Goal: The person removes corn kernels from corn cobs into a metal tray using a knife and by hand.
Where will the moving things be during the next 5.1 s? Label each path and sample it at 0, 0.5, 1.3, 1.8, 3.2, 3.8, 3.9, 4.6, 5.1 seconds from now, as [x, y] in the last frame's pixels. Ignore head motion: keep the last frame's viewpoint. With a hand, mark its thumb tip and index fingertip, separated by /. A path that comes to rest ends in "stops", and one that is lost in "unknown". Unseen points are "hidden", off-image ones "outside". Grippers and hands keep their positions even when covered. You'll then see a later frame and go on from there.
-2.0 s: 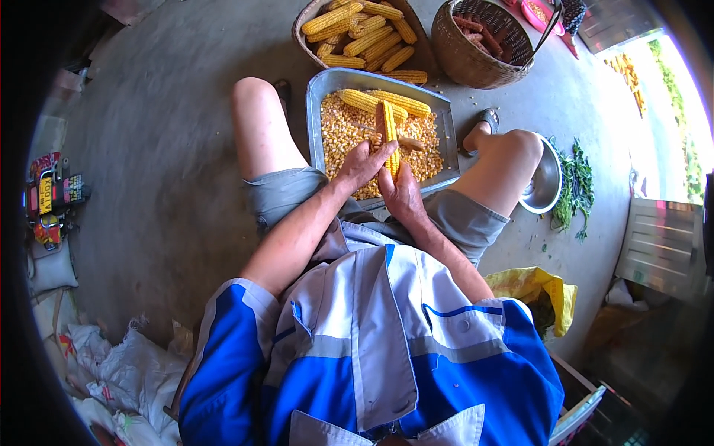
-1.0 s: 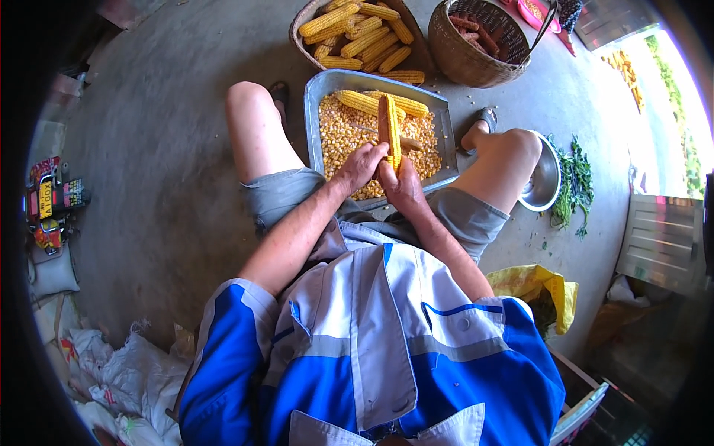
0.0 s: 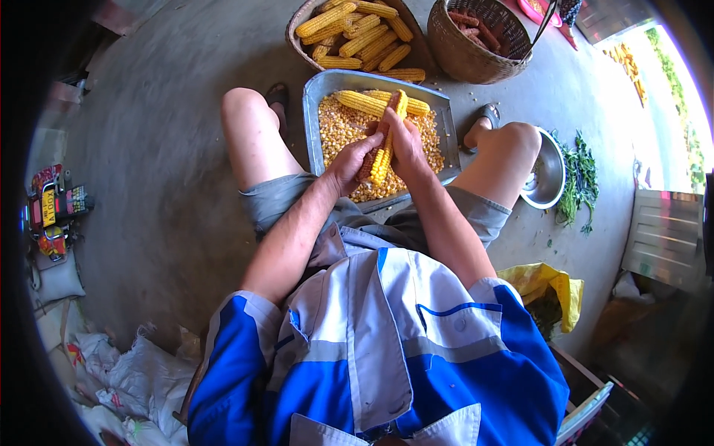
corn cob with reddish core: [388, 137] [395, 140] [398, 139] [399, 139] [394, 138] [378, 124] [370, 114] [380, 123] [381, 130]
left hand: [377, 133]/[393, 136] [380, 141]/[377, 158] [379, 145]/[372, 153] [389, 151]/[375, 158] [388, 144]/[380, 157] [374, 127]/[379, 140] [368, 120]/[373, 132] stops
right hand: [386, 115]/[378, 117] [400, 114]/[396, 122] [400, 114]/[395, 121] [402, 112]/[396, 121] [403, 108]/[386, 118] [396, 116]/[381, 120] [375, 140]/[379, 133] [378, 151]/[377, 150] [377, 159]/[375, 157]

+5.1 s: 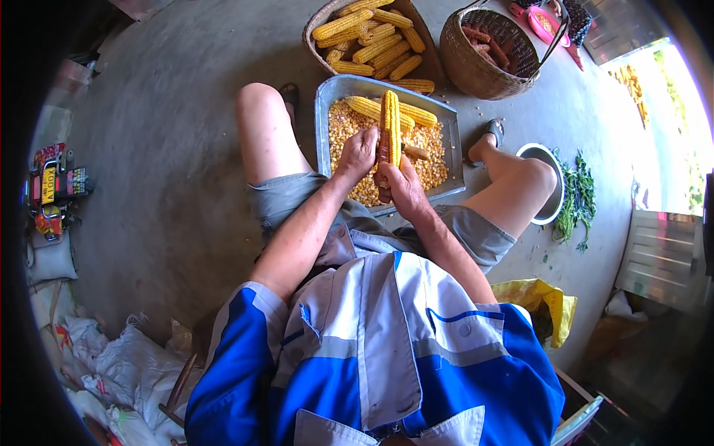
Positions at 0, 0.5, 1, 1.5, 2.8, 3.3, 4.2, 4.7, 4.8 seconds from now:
corn cob with reddish core: [389, 138] [388, 145] [384, 153] [383, 162] [384, 168] [382, 169] [384, 160] [385, 159] [389, 156]
right hand: [384, 167]/[382, 165] [384, 179]/[382, 178] [379, 194]/[380, 191] [379, 203]/[382, 199] [380, 210]/[386, 204] [379, 213]/[385, 206] [380, 201]/[384, 199] [378, 195]/[382, 195] [380, 191]/[386, 188]

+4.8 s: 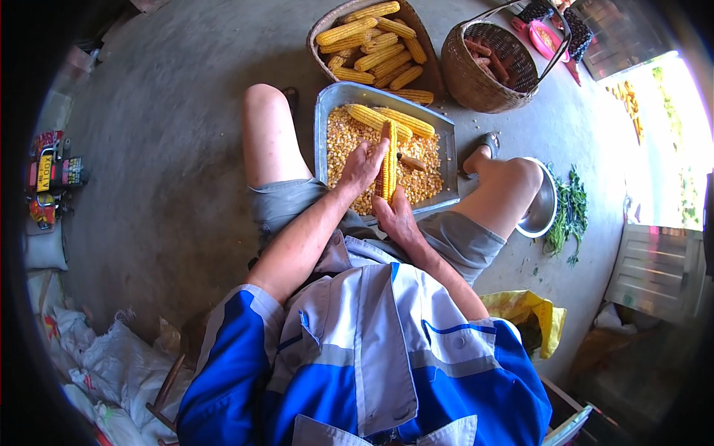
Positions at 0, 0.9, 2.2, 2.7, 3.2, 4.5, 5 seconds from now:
corn cob with reddish core: [386, 164] [389, 158] [393, 147] [391, 159] [400, 154] [404, 154] [407, 155]
left hand: [383, 142]/[376, 154] [391, 151]/[381, 161] [392, 151]/[388, 156] [383, 147]/[387, 160] [395, 163]/[388, 172] [375, 147]/[374, 163] [385, 152]/[377, 163]
right hand: [376, 198]/[382, 196] [377, 191]/[382, 188] [379, 178]/[383, 174] [402, 129]/[396, 139] [415, 132]/[405, 138] [425, 130]/[412, 129] [430, 133]/[418, 133]

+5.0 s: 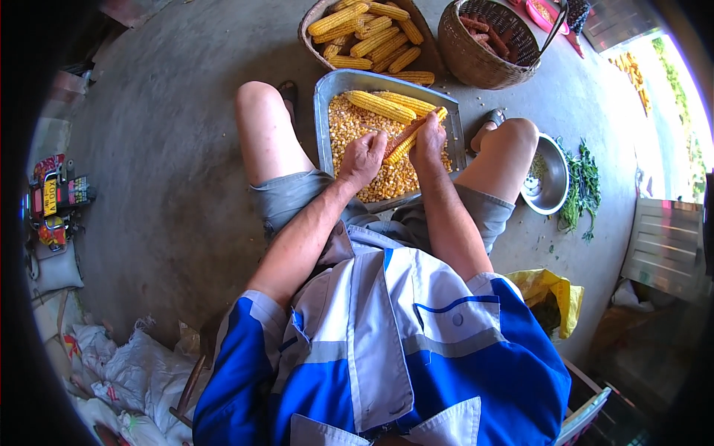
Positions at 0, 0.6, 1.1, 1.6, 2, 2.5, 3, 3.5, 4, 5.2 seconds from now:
corn cob with reddish core: [412, 137] [407, 142] [402, 143] [388, 154] [388, 145] [384, 149] [390, 147] [384, 138] [393, 142] [380, 125]
left hand: [388, 136]/[381, 148] [390, 138]/[375, 124] [390, 173]/[377, 159] [393, 173]/[387, 176] [387, 173]/[378, 160] [393, 166]/[388, 172] [392, 172]/[384, 167] [387, 167]/[383, 157] [385, 176]/[376, 166] [382, 162]/[379, 157]
right hand: [433, 114]/[421, 115] [419, 117]/[417, 125] [426, 112]/[422, 128] [423, 111]/[409, 126] [405, 112]/[410, 129] [397, 124]/[398, 126] [398, 131]/[398, 127] [390, 119]/[396, 135] [399, 129]/[403, 133] [391, 128]/[388, 138]

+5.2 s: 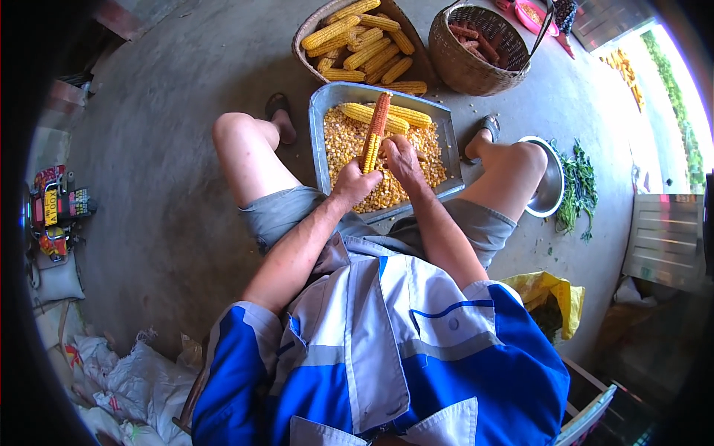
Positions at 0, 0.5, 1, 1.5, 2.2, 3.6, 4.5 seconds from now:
corn cob with reddish core: [375, 136] [383, 141] [367, 133] [379, 136] [378, 128] [413, 148] [404, 172]
left hand: [377, 173]/[375, 168] [378, 180]/[370, 167] [377, 168]/[372, 161] [377, 178]/[379, 173] [381, 176]/[375, 163] [377, 157]/[385, 174] [378, 187]/[369, 183]
right hand: [386, 139]/[384, 148] [377, 150]/[382, 142] [378, 140]/[381, 143] [375, 154]/[376, 150] [361, 162]/[372, 165] [410, 123]/[412, 130] [393, 168]/[400, 165]

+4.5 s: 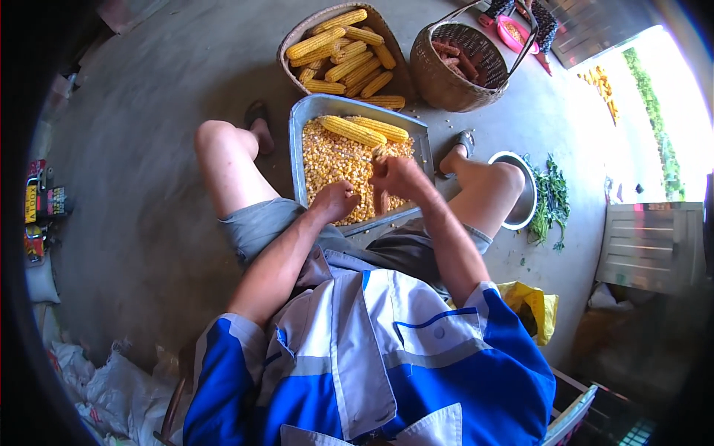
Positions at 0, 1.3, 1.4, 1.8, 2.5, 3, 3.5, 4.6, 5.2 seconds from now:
corn cob with reddish core: [380, 185] [465, 59] stops
plump yellow corn cob: [353, 130] [353, 130] [353, 132] [355, 140] [341, 166] stops
thin knife with wooden handle: [379, 165] [379, 165] [379, 165] [378, 167] [377, 171] [376, 158] [380, 209] [379, 214] [381, 216]
left hand: [357, 200]/[348, 196] [372, 205]/[367, 197] [373, 204]/[369, 197] [360, 176]/[350, 173] [343, 165]/[349, 172] [341, 159]/[350, 163] [332, 161]/[344, 164] [339, 160]/[351, 166] [342, 158]/[352, 165]
right hand: [373, 182]/[379, 179] [381, 152]/[384, 139] [378, 150]/[379, 137] [361, 155]/[370, 165] [390, 179]/[392, 170] [383, 174]/[385, 167] [386, 238]/[391, 216] [391, 245]/[392, 218] [391, 247]/[392, 221]

